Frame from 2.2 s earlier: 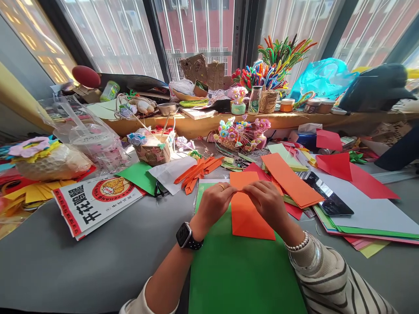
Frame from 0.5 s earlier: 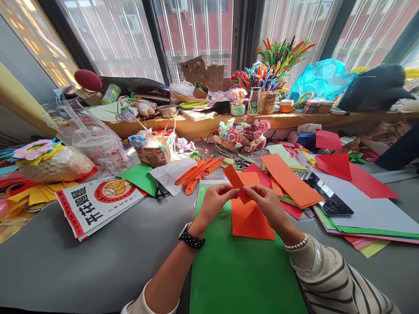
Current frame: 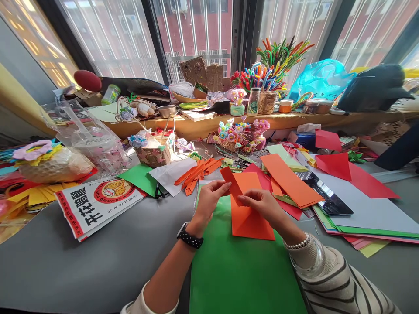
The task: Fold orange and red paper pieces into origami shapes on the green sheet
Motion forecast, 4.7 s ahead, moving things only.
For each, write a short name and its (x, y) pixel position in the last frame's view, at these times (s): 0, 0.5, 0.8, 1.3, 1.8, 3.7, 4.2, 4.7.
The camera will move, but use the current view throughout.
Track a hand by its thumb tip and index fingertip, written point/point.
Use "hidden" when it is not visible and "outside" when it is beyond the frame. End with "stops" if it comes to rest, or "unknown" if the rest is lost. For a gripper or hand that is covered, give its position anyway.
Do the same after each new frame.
small folded orange paper piece: (233, 186) (240, 204) (244, 208) (241, 208) (245, 212) (240, 206) (241, 205) (245, 208)
left hand: (233, 186)/(233, 186) (240, 191)/(239, 195) (241, 195)/(242, 196) (241, 193)/(240, 195) (243, 196)/(244, 198) outside/(312, 275) (238, 188)/(238, 193) (241, 192)/(241, 195)
right hand: (240, 196)/(240, 201) (244, 191)/(242, 197) (246, 190)/(243, 194) (244, 192)/(245, 198) (246, 189)/(247, 196) (242, 193)/(244, 201) (242, 192)/(241, 198) (246, 189)/(242, 194)

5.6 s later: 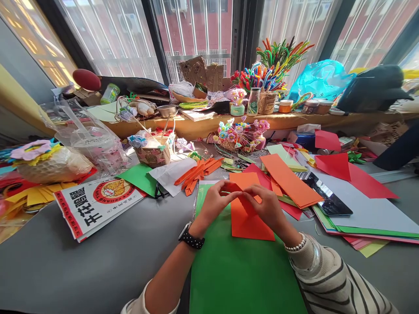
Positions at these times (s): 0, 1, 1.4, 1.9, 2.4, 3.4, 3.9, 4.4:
small folded orange paper piece: (241, 194) (232, 185) (237, 188) (243, 190) (244, 191) (245, 192) (247, 193) (248, 197)
left hand: (240, 192)/(238, 189) (226, 182)/(224, 179) (239, 195)/(238, 183) (245, 198)/(243, 190) (247, 199)/(245, 192) stops
right hand: (243, 193)/(240, 195) (246, 187)/(245, 195) (249, 186)/(248, 196) (246, 190)/(246, 195) (249, 187)/(247, 193) (254, 184)/(250, 189) (256, 183)/(252, 192) (250, 191)/(246, 192)

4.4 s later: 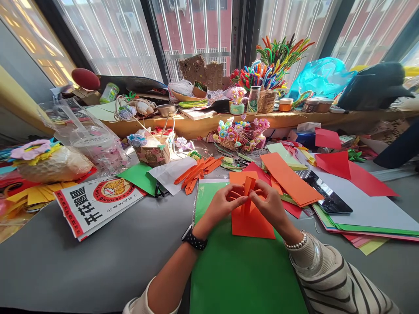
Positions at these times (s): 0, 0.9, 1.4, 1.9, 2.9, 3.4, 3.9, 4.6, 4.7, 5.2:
small folded orange paper piece: (247, 195) (241, 206) (242, 209) (241, 211) (240, 213) (239, 212) (237, 215) stops
left hand: (249, 198)/(246, 190) (238, 188)/(240, 189) (237, 186)/(241, 193) (237, 186)/(240, 195) (239, 189)/(241, 190) (243, 195)/(237, 184) (244, 198)/(238, 186) (244, 198)/(237, 188) (244, 199)/(238, 189) (244, 199)/(234, 184)
right hand: (249, 190)/(246, 191) (245, 191)/(243, 189) (249, 192)/(242, 191) (247, 197)/(238, 194) (242, 192)/(241, 196) (245, 191)/(241, 193) (245, 192)/(244, 199) stops

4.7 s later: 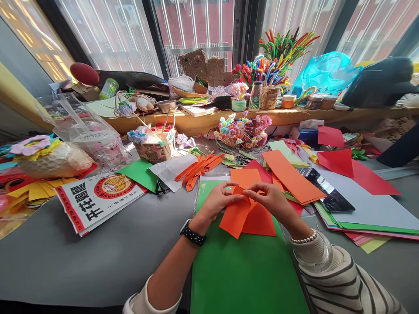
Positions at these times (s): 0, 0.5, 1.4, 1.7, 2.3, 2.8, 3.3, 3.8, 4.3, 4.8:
small folded orange paper piece: (236, 213) (237, 213) (237, 211) (238, 211) (235, 207) (235, 207) (238, 187) (231, 179) (240, 174) (237, 173)
left hand: (246, 196)/(239, 186) (246, 196)/(235, 181) (247, 194)/(235, 183) (247, 194)/(236, 182) (242, 189)/(231, 179) (243, 190)/(233, 179) (237, 183)/(228, 174) (242, 187)/(238, 182) (239, 186)/(230, 176) (237, 184)/(226, 175)
right hand: (246, 192)/(246, 197) (245, 189)/(245, 197) (244, 187)/(248, 196) (244, 188)/(249, 200) (245, 188)/(250, 197) (246, 188)/(249, 199) (252, 183)/(254, 187) (246, 187)/(250, 192) (243, 189)/(244, 198) (248, 191)/(242, 188)

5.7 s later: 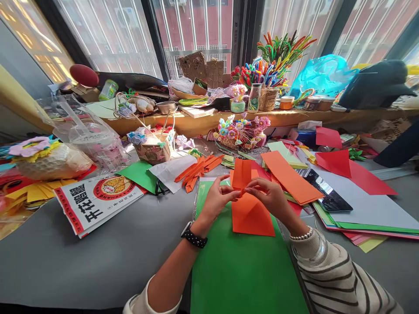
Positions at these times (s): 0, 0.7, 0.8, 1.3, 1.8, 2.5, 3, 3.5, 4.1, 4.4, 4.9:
small folded orange paper piece: (242, 176) (239, 175) (239, 175) (238, 175) (237, 177) (232, 177) (231, 176) (229, 177) (226, 175) stops
right hand: (247, 189)/(245, 192) (247, 187)/(248, 179) (248, 187)/(247, 183) (244, 187)/(245, 193) (243, 188)/(245, 195) (243, 189)/(241, 195) (241, 192)/(239, 197) (240, 192)/(241, 199) stops

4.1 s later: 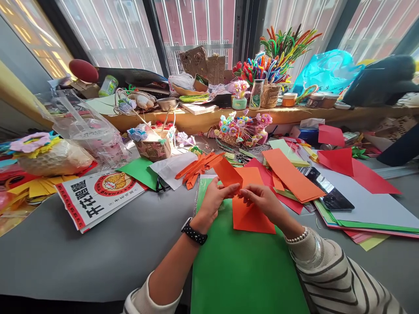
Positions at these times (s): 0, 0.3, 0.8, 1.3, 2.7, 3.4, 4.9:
small folded orange paper piece: (227, 173) (226, 172) (227, 173) (225, 172) (238, 175) (244, 188) (243, 199)
left hand: (240, 185)/(232, 180) (240, 184)/(231, 178) (240, 183)/(230, 177) (237, 183)/(229, 176) (244, 189)/(232, 179) (246, 191)/(243, 184) (239, 183)/(241, 191)
right hand: (242, 191)/(240, 198) (241, 190)/(240, 196) (241, 189)/(241, 198) (241, 192)/(243, 196) (245, 187)/(246, 194) (244, 187)/(251, 196) (250, 189)/(239, 185)

